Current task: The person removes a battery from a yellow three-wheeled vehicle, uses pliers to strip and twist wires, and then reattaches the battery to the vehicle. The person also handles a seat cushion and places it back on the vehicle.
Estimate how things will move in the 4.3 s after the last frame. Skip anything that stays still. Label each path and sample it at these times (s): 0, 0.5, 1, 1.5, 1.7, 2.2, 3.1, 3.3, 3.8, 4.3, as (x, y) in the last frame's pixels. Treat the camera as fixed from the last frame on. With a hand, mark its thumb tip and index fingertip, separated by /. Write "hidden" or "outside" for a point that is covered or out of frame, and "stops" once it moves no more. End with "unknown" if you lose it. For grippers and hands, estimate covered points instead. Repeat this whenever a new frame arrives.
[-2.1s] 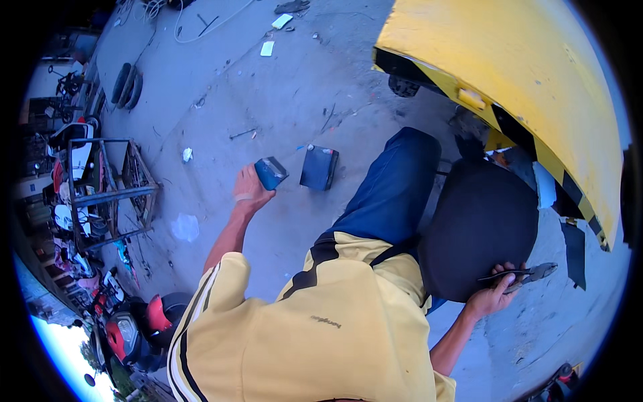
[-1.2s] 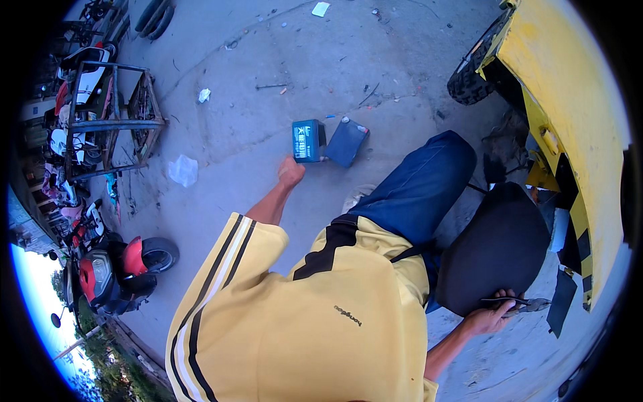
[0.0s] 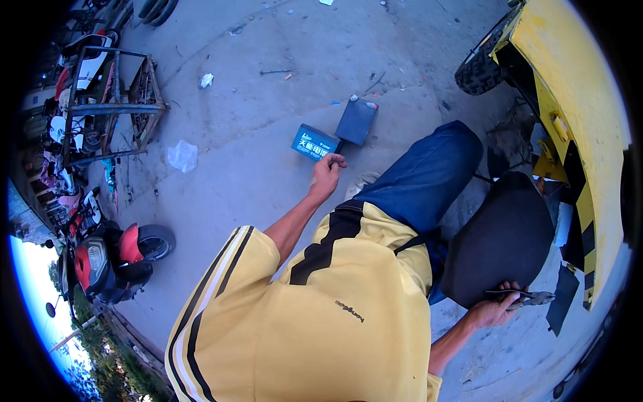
metal pliers: (522, 297) (523, 297) (523, 296) (521, 296) (524, 289) (611, 246) (604, 235) stops
left hand: (335, 165)/(342, 159) (458, 211)/(471, 208) (509, 254)/(523, 233) (505, 257)/(518, 238) (499, 252)/(518, 235) (500, 244)/(520, 232) (555, 168)/(553, 164) (557, 184)/(551, 189) (565, 192)/(556, 197) (554, 192)/(547, 195)
right hand: (519, 294)/(524, 285) (518, 292)/(524, 284) (518, 291)/(525, 283) (515, 304)/(522, 284) (512, 295)/(521, 280) (596, 260)/(610, 259) (561, 212)/(571, 213) (564, 213)/(570, 212) (575, 186)/(576, 171) (572, 201)/(570, 188)

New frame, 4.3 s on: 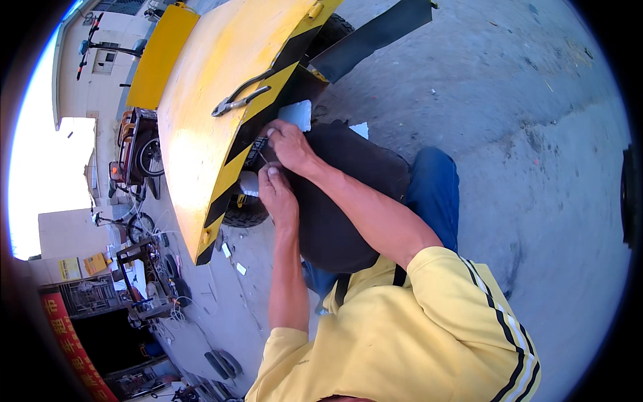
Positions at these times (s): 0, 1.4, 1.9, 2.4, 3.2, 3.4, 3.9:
white foam piece: (295, 116) (286, 124) (275, 133) (259, 132) (273, 99) (257, 124) (198, 114)
left hand: (268, 167)/(279, 165) (287, 175)/(284, 167) (278, 176)/(279, 169) (264, 185)/(252, 178) (277, 178)/(219, 169) (262, 154)/(234, 128) (200, 141)/(188, 141)
right hand: (270, 128)/(265, 135) (292, 139)/(296, 111) (277, 142)/(286, 125) (271, 133)/(274, 129) (301, 74)/(302, 83) (264, 101)/(267, 113) (262, 164)/(259, 164)

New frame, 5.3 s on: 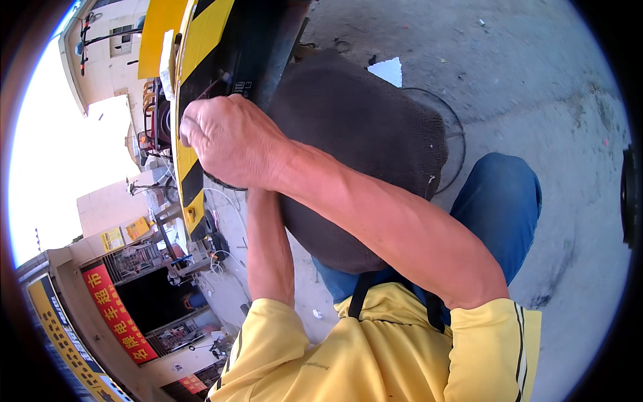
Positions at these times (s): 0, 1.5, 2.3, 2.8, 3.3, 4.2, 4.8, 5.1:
metal pliers: (209, 37) (209, 37) (209, 37) (187, 51) (110, 74) (400, 145) (376, 137) (384, 133)
white foam piece: (168, 64) (168, 64) (168, 64) (168, 64) (168, 64) (182, 115) (176, 88) (176, 88)
grey-topped teal battery: (239, 88) (265, 79) (272, 88) (280, 118) (267, 107) (191, 170) (191, 170) (255, 116)
short reddish wire: hidden (183, 249) (183, 249) (183, 249) (183, 249) (183, 249) (183, 249) (211, 217)
left hand: (262, 103)/(238, 95) (324, 112)/(252, 111) (339, 119)/(264, 114) (337, 139)/(264, 124) (334, 138)/(259, 124) (183, 144)/(179, 141) (207, 143)/(158, 154) (337, 148)/(245, 136)
right hand: (192, 124)/(199, 135) outside/(296, 3) (180, 23)/(177, 7) (192, 54)/(194, 47) (95, 87)/(111, 58) (400, 212)/(376, 176) (392, 203)/(374, 174) (380, 208)/(380, 175)

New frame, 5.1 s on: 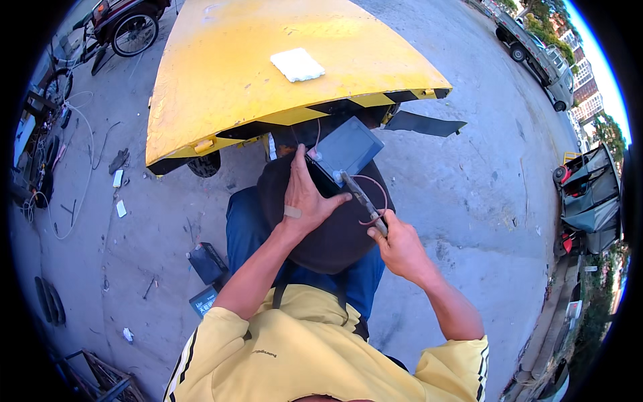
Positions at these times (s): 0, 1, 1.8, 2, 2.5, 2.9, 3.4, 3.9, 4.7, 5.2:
metal pliers: (366, 204) (364, 207) (351, 232) (358, 228) (374, 207) (337, 198) (337, 190) (365, 197) (352, 186) (332, 228)
grey-topped teal battery: (344, 154) (344, 151) (341, 152) (341, 152) (348, 156) (351, 154) (353, 156) (351, 142) (362, 145) (357, 145)
short reddish wire: (383, 193) (387, 198) (248, 65) (247, 74) stops
left hand: (343, 197)/(303, 147) (331, 191)/(303, 157) (236, 78)/(233, 67) (283, 134)/(266, 99) (352, 196)/(317, 161) (355, 199)/(319, 164) (348, 194)/(322, 166) (324, 181)/(326, 170) (354, 141)/(360, 147) (354, 177)/(352, 143)
right hand: (372, 231)/(376, 219) (373, 232)/(366, 221) (355, 251)/(344, 236) (362, 248)/(348, 233) (381, 228)/(368, 215) (354, 205)/(332, 206) (341, 212)/(332, 224) (364, 221)/(371, 230) (376, 201)/(376, 185) (377, 179)/(378, 170)

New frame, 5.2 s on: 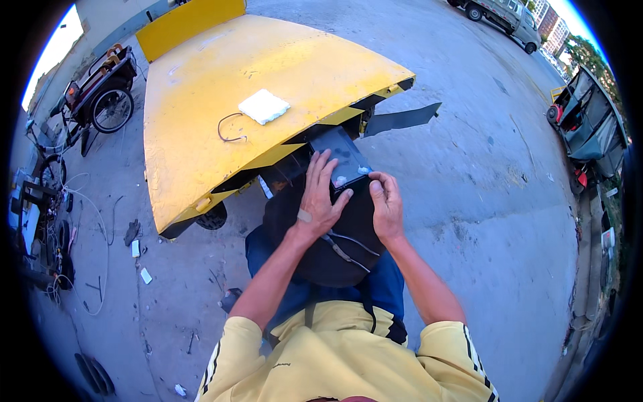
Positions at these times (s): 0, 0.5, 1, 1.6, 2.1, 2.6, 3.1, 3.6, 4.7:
grey-topped teal battery: (342, 161) (331, 165) (340, 167) (223, 290) (226, 323) hidden hidden hidden hidden
pink and blue wire bundle: hidden hidden hidden hidden hidden (308, 170) (287, 163) (307, 163) (347, 161)
left hand: (348, 192)/(336, 161) (352, 196)/(301, 169) (352, 196)/(315, 171) (238, 302)/(190, 286) (233, 334)/(218, 338) (264, 250)/(245, 232) (266, 158)/(262, 159) (291, 162)/(284, 159) (314, 166)/(313, 187)
right hand: (368, 187)/(368, 178) (369, 189)/(356, 189) (393, 174)/(380, 168) (381, 174)/(375, 168) (363, 183)/(360, 177) (345, 194)/(350, 185) (335, 202)/(343, 200) (374, 243)/(371, 228) (364, 200)/(364, 169)

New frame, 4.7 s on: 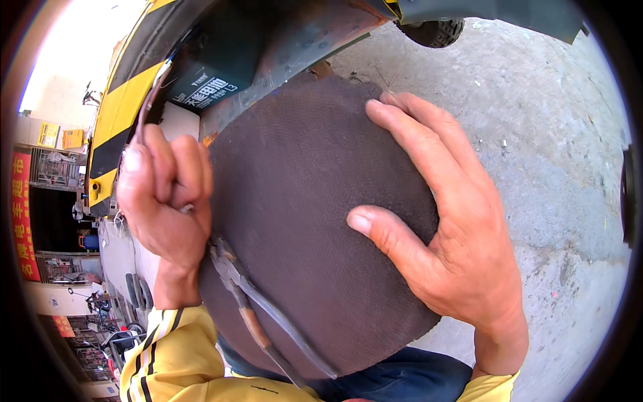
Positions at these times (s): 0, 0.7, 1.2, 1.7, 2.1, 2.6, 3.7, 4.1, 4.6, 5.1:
grey-topped teal battery: (213, 75) (222, 78) (218, 84) (229, 74) (224, 86) (224, 95) (223, 126) (234, 124) (233, 127) (241, 150)
pink and blue wire bundle: (148, 111) (169, 117) (135, 136) (193, 115) (193, 115) (193, 115) (233, 111) (222, 103) (228, 99) (231, 100)
left hand: (134, 137)/(167, 180) (189, 159)/(210, 172) (158, 211)/(187, 194) (216, 130)/(202, 104) (202, 129)/(198, 110) (178, 130)/(204, 87) (220, 93)/(215, 77) (193, 66)/(200, 67) (171, 75)/(194, 57) (183, 64)/(206, 52)
right hand: (362, 222)/(383, 115) (234, 97)/(268, 51) (236, 104)/(275, 16) (259, 85)/(291, 1) (271, 112)/(305, 11) (294, 152)/(316, 19) (259, 187)/(287, 37) (282, 172)/(298, 28) (285, 178)/(305, 32) (285, 215)/(357, 65)

